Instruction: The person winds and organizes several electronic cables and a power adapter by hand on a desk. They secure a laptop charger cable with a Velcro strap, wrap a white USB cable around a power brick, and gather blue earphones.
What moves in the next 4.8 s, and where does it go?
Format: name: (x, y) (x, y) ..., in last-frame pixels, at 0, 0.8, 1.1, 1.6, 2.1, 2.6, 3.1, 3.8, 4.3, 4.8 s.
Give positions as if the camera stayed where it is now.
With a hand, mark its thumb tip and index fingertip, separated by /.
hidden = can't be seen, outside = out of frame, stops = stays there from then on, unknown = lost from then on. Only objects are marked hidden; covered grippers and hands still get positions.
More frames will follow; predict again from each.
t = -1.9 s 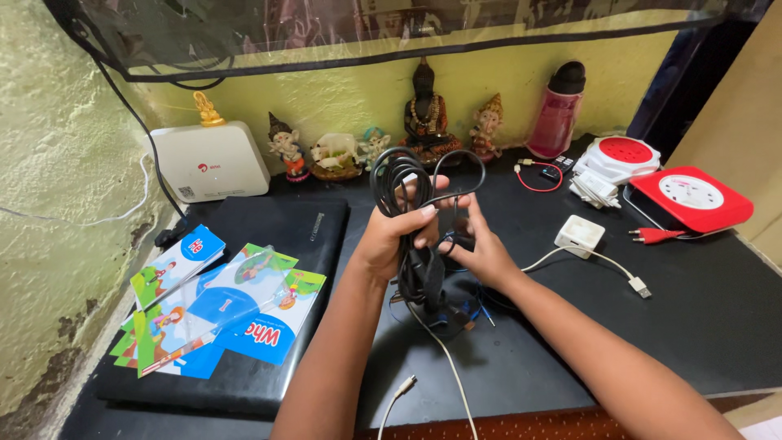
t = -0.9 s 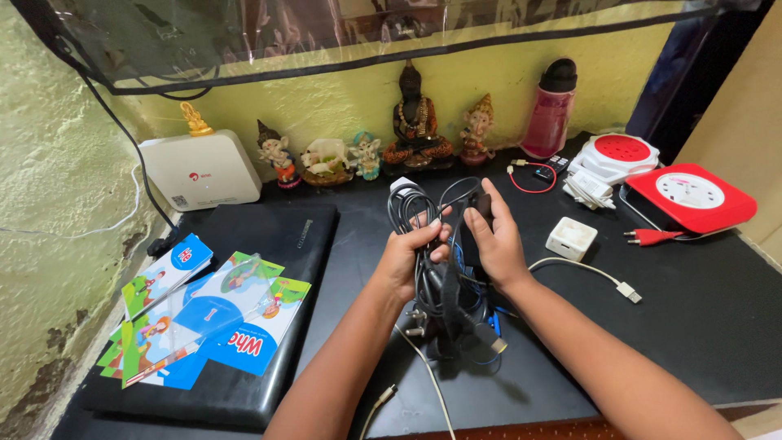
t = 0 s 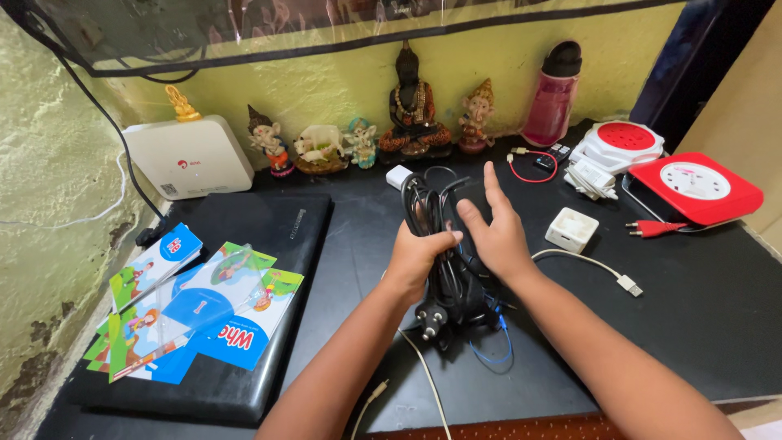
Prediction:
black laptop charger with coiled cable: (447, 251) (455, 252) (446, 244) (436, 242) (433, 237) (435, 232) (430, 237) (408, 229) (401, 228) (393, 230)
left hand: (460, 236)/(447, 216) (477, 249)/(475, 219) (458, 239)/(455, 214) (441, 230)/(440, 214) (428, 222)/(428, 205) (429, 221)/(427, 196) (435, 219)/(431, 230) (396, 205)/(409, 206) (389, 193)/(397, 200) (385, 193)/(388, 205)
right hand: (461, 205)/(491, 163) (479, 204)/(478, 169) (484, 200)/(479, 168) (453, 226)/(444, 199) (464, 209)/(454, 202) (475, 206)/(462, 199) (467, 211)/(450, 199) (462, 220)/(435, 219) (441, 236)/(431, 220) (425, 270)/(435, 265)

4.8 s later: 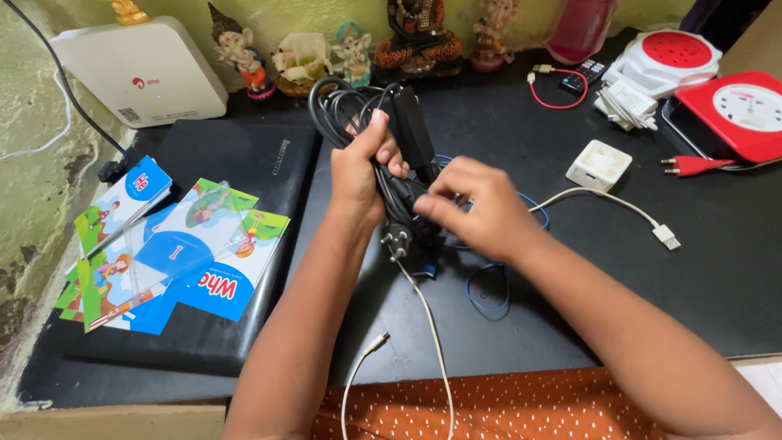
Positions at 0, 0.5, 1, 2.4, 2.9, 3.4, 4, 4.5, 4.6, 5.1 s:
black laptop charger with coiled cable: (389, 159) (384, 160) (360, 161) (414, 166) (387, 157) (405, 158) (434, 159) (420, 160) stops
left hand: (379, 113)/(383, 128) (385, 113)/(386, 133) (333, 117)/(349, 128) (377, 112)/(390, 127) (364, 105)/(369, 114) (404, 113)/(409, 130) (446, 123)/(444, 151) (431, 114)/(422, 140) (431, 114)/(422, 140) (423, 115)/(443, 132)
right hand: (426, 207)/(437, 201) (445, 162)/(440, 177) (450, 167)/(445, 192) (446, 201)/(444, 200) (447, 212)/(462, 221) (452, 189)/(439, 179) (487, 152)/(475, 164) (527, 124)/(515, 142) (534, 125)/(518, 141) (461, 184)/(502, 163)

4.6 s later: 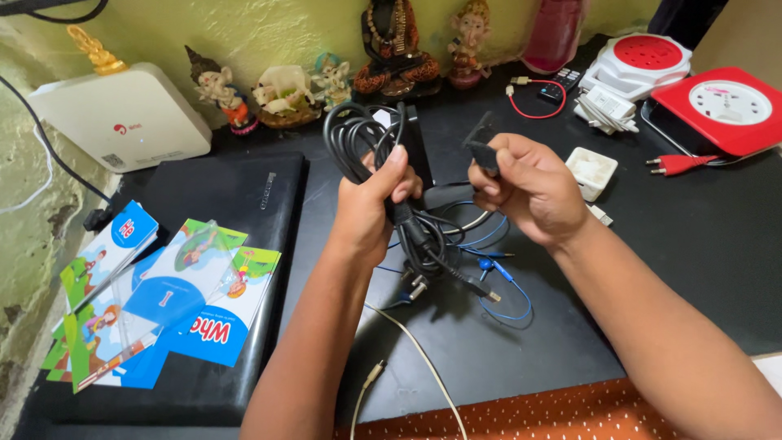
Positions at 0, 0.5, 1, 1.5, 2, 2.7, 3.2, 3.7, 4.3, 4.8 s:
black laptop charger with coiled cable: (396, 193) (395, 192) (387, 199) (368, 198) (362, 195) (382, 170) (394, 173) (400, 180) (371, 177) (391, 190)
left hand: (403, 147)/(397, 173) (396, 147)/(418, 163) (396, 149)/(409, 166) (379, 151)/(397, 178) (372, 144)/(370, 148) (356, 136)/(369, 143) (368, 143)/(369, 143) (378, 151)/(378, 150) (349, 147)/(344, 145) (376, 154)/(370, 147)
right hand: (506, 152)/(493, 167) (438, 218)/(477, 194) (495, 208)/(440, 150) (433, 273)/(415, 223) (361, 282)/(336, 262) (404, 247)/(376, 225) (412, 234)/(392, 200) (402, 234)/(393, 197) (403, 299)/(369, 253) (454, 189)/(442, 190)

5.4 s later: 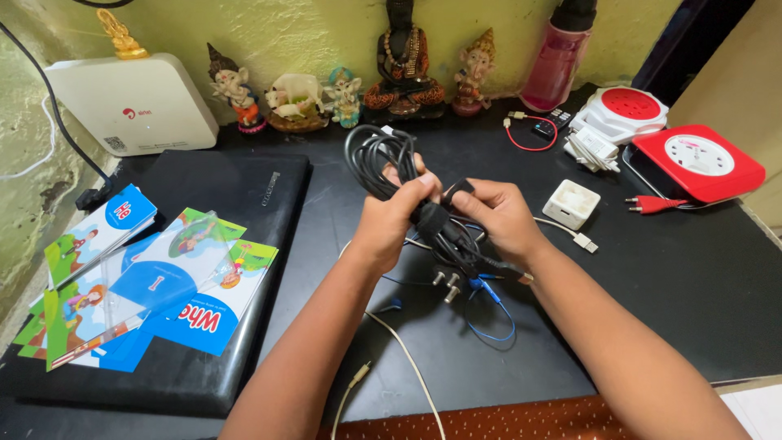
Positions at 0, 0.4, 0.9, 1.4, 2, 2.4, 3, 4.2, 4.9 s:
black laptop charger with coiled cable: (425, 208) (429, 212) (434, 212) (426, 214) (419, 210) (400, 208) (405, 194) (438, 180) (469, 165)
left hand: (428, 180)/(422, 170) (436, 184)/(432, 183) (435, 186)/(431, 182) (426, 188)/(424, 190) (421, 185)/(418, 183) (406, 174)/(401, 173) (396, 160)/(405, 171) (402, 192)/(417, 161) (384, 171)/(411, 161)
right hand: (457, 198)/(449, 207) (470, 180)/(466, 198) (482, 190)/(478, 206) (470, 202)/(471, 207) (447, 218)/(449, 213) (424, 233)/(410, 215) (410, 252)/(406, 213) (458, 199)/(454, 160) (493, 164)/(522, 123)

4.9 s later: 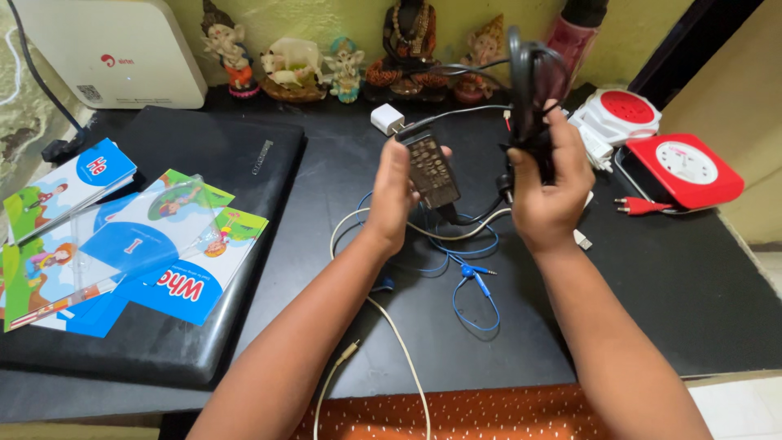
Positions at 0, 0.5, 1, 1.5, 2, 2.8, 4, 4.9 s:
black laptop charger with coiled cable: (486, 147) (464, 144) (445, 155) (439, 155) (460, 159) (464, 170) (432, 178) (424, 168)
left hand: (398, 144)/(423, 138) (419, 144)/(427, 151) (415, 144)/(438, 140) (408, 143)/(437, 138) (440, 154)/(460, 141) (425, 153)/(457, 166) (422, 165)/(448, 138) (433, 182)/(439, 135)
right hand: (511, 148)/(548, 107) (493, 159)/(511, 117) (470, 172)/(485, 132) (441, 193)/(471, 135) (448, 201)/(452, 148) (507, 181)/(455, 175) (441, 259)/(454, 144) (426, 232)/(455, 146)

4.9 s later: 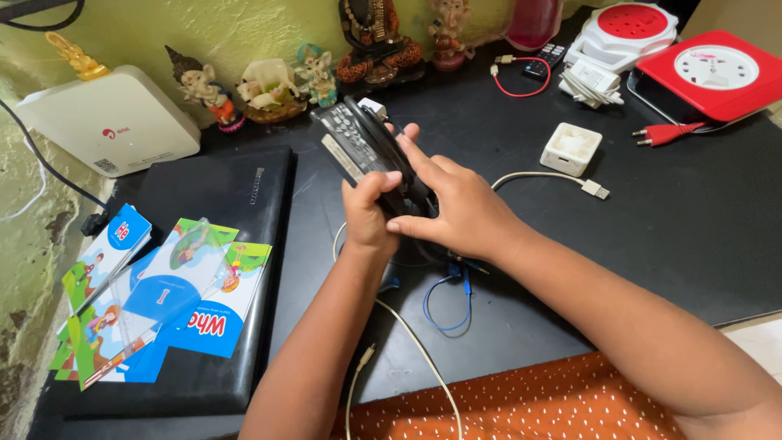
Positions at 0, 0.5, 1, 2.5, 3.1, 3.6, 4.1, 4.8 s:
left hand: (390, 178)/(389, 126) (372, 172)/(380, 127) (419, 176)/(427, 129) (397, 160)/(408, 153) (399, 177)/(429, 161) (391, 168)/(412, 150) (391, 161)/(410, 144) (395, 157)/(416, 153)
right hand: (397, 230)/(406, 133) (404, 205)/(401, 139) (423, 186)/(418, 122) (424, 194)/(428, 185) (451, 148)/(458, 136) (443, 154)/(431, 144) (414, 204)/(405, 183) (419, 197)/(417, 185)

